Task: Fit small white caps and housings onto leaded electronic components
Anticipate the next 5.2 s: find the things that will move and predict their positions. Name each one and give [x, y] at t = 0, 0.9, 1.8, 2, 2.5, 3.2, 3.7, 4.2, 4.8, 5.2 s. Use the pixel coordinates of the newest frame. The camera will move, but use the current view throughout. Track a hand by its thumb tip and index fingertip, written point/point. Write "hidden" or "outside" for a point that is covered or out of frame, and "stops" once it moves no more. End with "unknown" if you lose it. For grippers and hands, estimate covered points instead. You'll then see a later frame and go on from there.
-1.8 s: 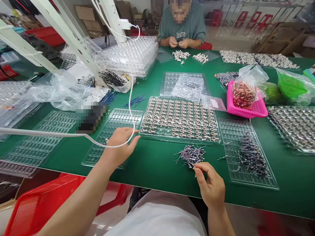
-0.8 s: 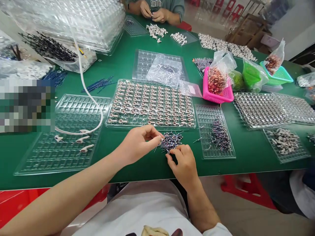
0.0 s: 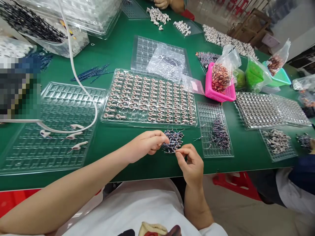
white earbud housing: [163, 142] [158, 148] hidden hidden [160, 139] [165, 142] [169, 144] [169, 143] [169, 143] [172, 146]
left hand: [167, 139]/[167, 145] [171, 154]/[168, 158] [173, 154]/[166, 156] [172, 155]/[166, 156] [161, 144]/[168, 136] [172, 142]/[174, 144] [173, 145]/[174, 142] [172, 143]/[173, 140] [174, 144]/[173, 141] [173, 148]/[174, 144]
right hand: [178, 153]/[176, 153] [177, 156]/[177, 154] [179, 158]/[178, 157] [180, 158]/[179, 158] [183, 156]/[182, 156] [183, 154]/[182, 154] [183, 154]/[183, 154] [183, 154]/[183, 154] [182, 154]/[181, 154] [179, 153]/[178, 154]

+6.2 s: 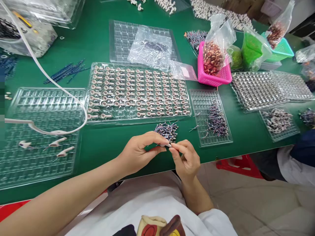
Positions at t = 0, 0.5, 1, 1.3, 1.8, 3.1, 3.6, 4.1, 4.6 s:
white earbud housing: [167, 145] [168, 147] [169, 148] [169, 148] [169, 149] [167, 146] [128, 139] outside outside
left hand: [164, 148]/[169, 146] [164, 150]/[170, 149] [164, 151]/[169, 148] [165, 150]/[168, 146] [165, 150]/[170, 151] [164, 146]/[168, 146] [128, 141]/[131, 138] [88, 122]/[88, 117] [109, 115]/[104, 120]

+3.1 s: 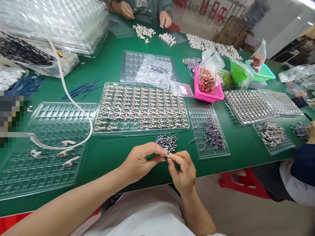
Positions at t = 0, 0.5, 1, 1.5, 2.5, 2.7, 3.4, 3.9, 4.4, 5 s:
white earbud housing: [167, 156] [135, 148] [18, 163] stops
white earbud housing: [113, 127] [113, 127] [113, 127] [108, 126] [156, 143] [154, 146] [152, 155] [151, 153] [152, 155] [155, 149]
small component with blue wire leads: hidden hidden hidden hidden [166, 158] [167, 159] [168, 161] [167, 159] [168, 162] [174, 159]
left hand: [164, 157]/[168, 157] [132, 151]/[134, 148] [97, 133]/[96, 129] [115, 127]/[110, 131] [157, 143]/[159, 143] [155, 145]/[158, 147] [167, 160]/[162, 164] [167, 158]/[160, 161] [167, 162]/[159, 163] [164, 152]/[158, 156]
right hand: [171, 160]/[170, 157] [174, 161]/[172, 157] [173, 161]/[169, 158] [171, 161]/[169, 158] [171, 160]/[169, 160] [172, 161]/[172, 160] [172, 162]/[171, 162] [171, 162]/[170, 161] [173, 164]/[173, 164] [180, 160]/[181, 161]

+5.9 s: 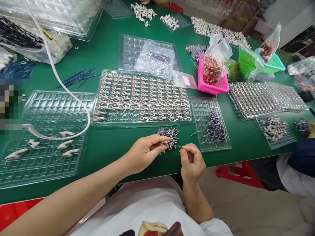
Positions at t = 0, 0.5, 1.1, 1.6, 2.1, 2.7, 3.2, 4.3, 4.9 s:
white earbud housing: [165, 142] [166, 143] [165, 144] [169, 146] [171, 149] [172, 151] [170, 149] [61, 125] [61, 125]
white earbud housing: hidden hidden hidden hidden hidden hidden hidden [101, 111] [105, 105]
small component with blue wire leads: [179, 147] [178, 146] [173, 147] [171, 147] [172, 150] [172, 151] hidden hidden hidden
left hand: [166, 147]/[172, 141] [166, 147]/[172, 142] [164, 146]/[169, 145] [165, 147]/[172, 146] [166, 149]/[175, 148] [166, 150]/[175, 150] [167, 150]/[171, 144] [106, 111]/[105, 112] [114, 105]/[111, 108]
right hand: [182, 150]/[182, 150] [181, 150]/[180, 150] [176, 150]/[175, 150] [174, 150]/[171, 150] [174, 153]/[173, 150] [173, 154]/[173, 151] [175, 153]/[175, 152] [176, 154]/[173, 152] [179, 153]/[177, 150]

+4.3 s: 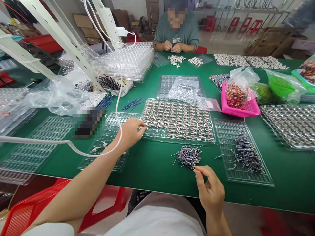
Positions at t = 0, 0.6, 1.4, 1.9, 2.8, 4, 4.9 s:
white earbud housing: [143, 127] [146, 123] [183, 149] [180, 151] [180, 160] [180, 160] [185, 153]
small component with blue wire leads: hidden hidden [189, 163] [190, 164] [192, 167] [193, 170] [202, 168]
left hand: [146, 127]/[145, 128] [152, 123]/[149, 125] [186, 150]/[187, 150] [180, 151]/[185, 156] [190, 165]/[188, 170] [190, 167]/[187, 170] [187, 155]/[193, 155]
right hand: [198, 173]/[196, 170] [202, 172]/[200, 169] [194, 165]/[191, 163] [194, 166]/[191, 164] [196, 172]/[195, 168] [200, 174]/[198, 174] [206, 170]/[205, 173]

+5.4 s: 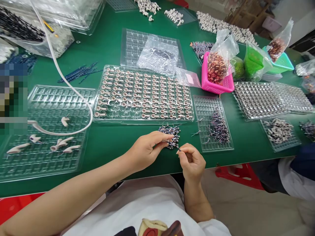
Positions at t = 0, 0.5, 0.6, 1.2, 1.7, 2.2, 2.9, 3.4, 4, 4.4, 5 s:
white earbud housing: [168, 140] [170, 141] [170, 142] [175, 145] [174, 146] [173, 148] [173, 148] [172, 149] [60, 135] [37, 150] [37, 150]
small component with blue wire leads: [178, 149] [178, 151] [177, 151] [174, 151] [172, 149] [173, 149] [172, 151] hidden hidden hidden hidden
left hand: [166, 143]/[174, 139] [165, 143]/[174, 140] [166, 143]/[174, 141] [166, 146]/[177, 141] [165, 146]/[177, 142] [166, 148]/[180, 142] [167, 149]/[178, 144] [170, 148]/[173, 145] [86, 134]/[87, 129] [69, 129]/[63, 123] [102, 107]/[98, 111]
right hand: [181, 152]/[180, 153] [180, 151]/[179, 154] [180, 152]/[179, 155] [175, 152]/[175, 155] [174, 150]/[172, 152] [175, 154]/[174, 150] [174, 154]/[174, 150] [177, 151]/[175, 153] [174, 155]/[171, 153] stops

